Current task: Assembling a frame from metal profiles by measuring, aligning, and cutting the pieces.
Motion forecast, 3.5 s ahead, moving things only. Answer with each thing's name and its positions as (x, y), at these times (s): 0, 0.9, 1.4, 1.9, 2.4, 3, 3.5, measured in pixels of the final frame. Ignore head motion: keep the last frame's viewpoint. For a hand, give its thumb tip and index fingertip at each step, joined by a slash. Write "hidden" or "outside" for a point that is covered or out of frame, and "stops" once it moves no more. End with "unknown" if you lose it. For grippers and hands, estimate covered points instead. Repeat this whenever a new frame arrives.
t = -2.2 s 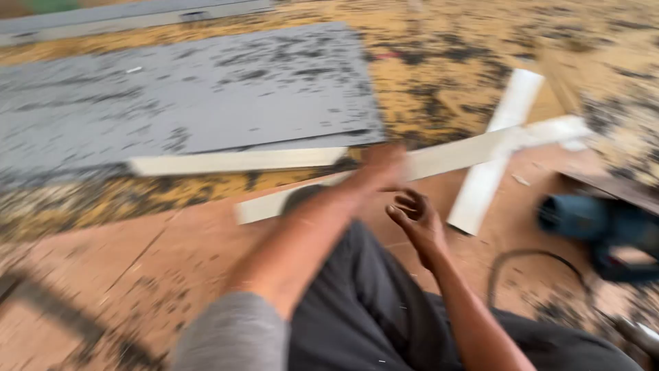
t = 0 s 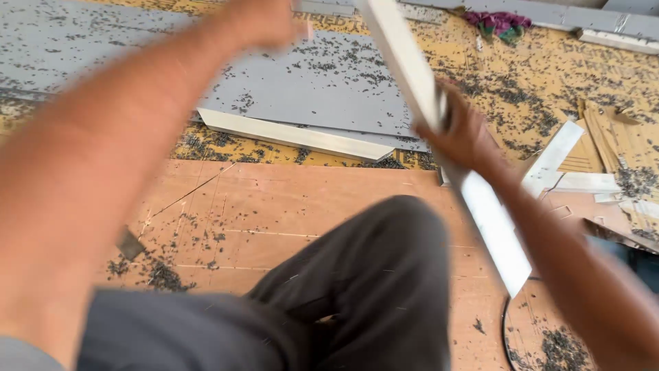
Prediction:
aluminium profile mitred at both ends: (295, 136) (274, 116) (266, 180) (278, 175) (280, 172) stops
aluminium profile mitred at one end: (448, 139) (413, 184) (408, 205) (395, 149) (397, 141) (392, 145) (389, 144)
right hand: (411, 128)/(440, 88) (412, 248)/(441, 228) (403, 260)/(433, 242) (388, 192)/(414, 181) stops

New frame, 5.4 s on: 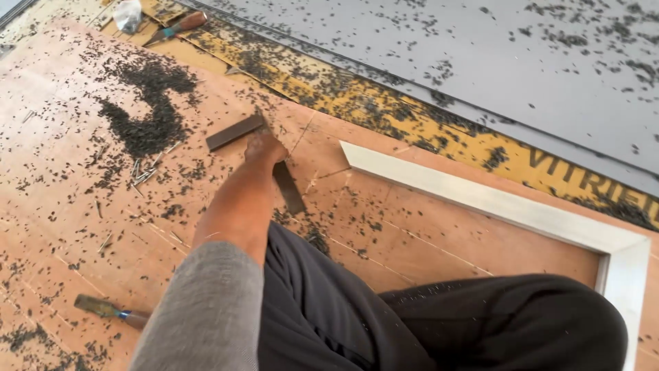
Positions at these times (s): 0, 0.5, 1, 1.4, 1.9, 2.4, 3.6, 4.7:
aluminium profile mitred at one end: (625, 309) (625, 309) (625, 309) (625, 309) (625, 309) outside outside outside
dark metal try square: (270, 149) (281, 130) outside outside (586, 300) (599, 310) (605, 305) (612, 313)
left hand: (285, 153)/(270, 144) (286, 100)/(272, 106) outside outside (553, 271)/(580, 214) (559, 275)/(588, 225) (571, 270)/(587, 226) (575, 275)/(593, 233)

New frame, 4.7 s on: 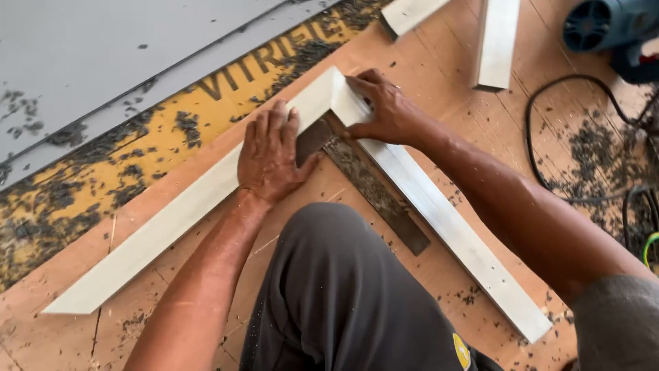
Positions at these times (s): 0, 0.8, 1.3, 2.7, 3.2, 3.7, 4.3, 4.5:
aluminium profile mitred at both ends: (198, 198) (188, 205) (202, 199) (213, 195) (202, 199) (195, 206) (188, 209) (184, 210)
aluminium profile mitred at one end: (437, 210) (435, 215) (429, 206) (417, 216) (432, 227) (428, 218) (426, 205) (427, 202)
dark metal try square: (358, 173) (361, 176) (361, 171) (364, 178) (365, 183) stops
right hand: (350, 137)/(356, 79) (343, 136)/(348, 83) (343, 136)/(346, 82) (341, 140)/(345, 84) (343, 142)/(348, 86) (341, 141)/(348, 87) (335, 133)/(347, 86) (335, 130)/(347, 85)

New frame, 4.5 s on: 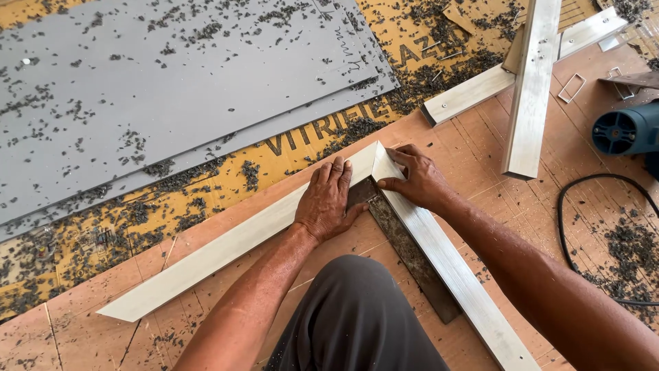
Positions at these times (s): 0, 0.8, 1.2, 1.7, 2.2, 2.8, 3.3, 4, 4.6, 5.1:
aluminium profile mitred at one end: (456, 268) (459, 271) (457, 272) (469, 283) (463, 278) (460, 271) (459, 269) (445, 266) (439, 263) (439, 265)
left hand: (368, 208)/(345, 162) (368, 208)/(350, 160) (370, 207)/(350, 163) (367, 204)/(349, 158) (367, 206)/(348, 159) (369, 208)/(350, 161) (374, 212)/(349, 162) (365, 173)/(345, 151) stops

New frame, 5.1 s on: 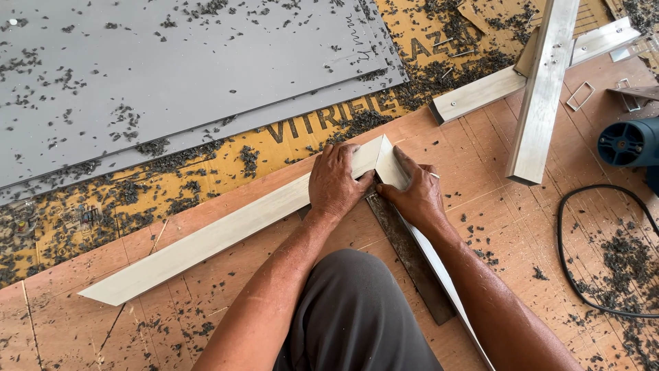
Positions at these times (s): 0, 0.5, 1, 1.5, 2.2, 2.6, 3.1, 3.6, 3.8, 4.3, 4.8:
aluminium profile mitred at one end: (443, 273) (447, 272) (453, 268) (457, 273) (455, 270) (464, 293) (457, 280) (458, 278) (463, 284) (458, 278) (455, 262)
left hand: (371, 173)/(355, 148) (366, 179)/(357, 147) (370, 185)/(359, 146) (339, 219)/(331, 200) (364, 206)/(337, 166) (365, 208)/(336, 165) (366, 206)/(339, 167) stops
right hand: (377, 192)/(401, 150) (383, 182)/(398, 150) (381, 174)/(373, 137) (380, 175)/(372, 138) (378, 176)/(370, 138) (383, 175)/(375, 140) (382, 178)/(373, 144) (383, 174)/(375, 141) (383, 171)/(374, 136) (382, 175)/(373, 138) (384, 173)/(386, 137)

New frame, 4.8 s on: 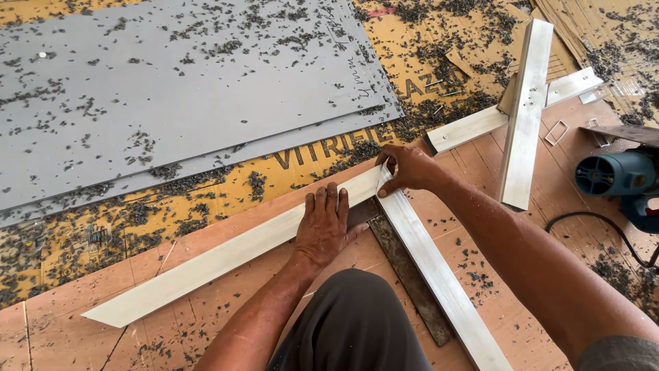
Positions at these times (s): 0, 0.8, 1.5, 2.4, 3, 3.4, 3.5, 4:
aluminium profile mitred at one end: (448, 283) (448, 284) (450, 286) (452, 286) (452, 287) (450, 286) (451, 287) (452, 296)
left hand: (366, 228)/(341, 190) (365, 228)/(341, 189) (365, 227)/(340, 188) (364, 225)/(341, 188) (364, 226)/(340, 187) (362, 225)/(341, 186) (362, 227)/(340, 186) (356, 202)/(327, 173)
right hand: (380, 198)/(381, 165) (377, 197)/(396, 174) (377, 198)/(396, 174) (378, 197)/(396, 174) (376, 194)/(396, 176) (374, 193)/(395, 176) (374, 192)/(396, 178) (390, 190)/(400, 181)

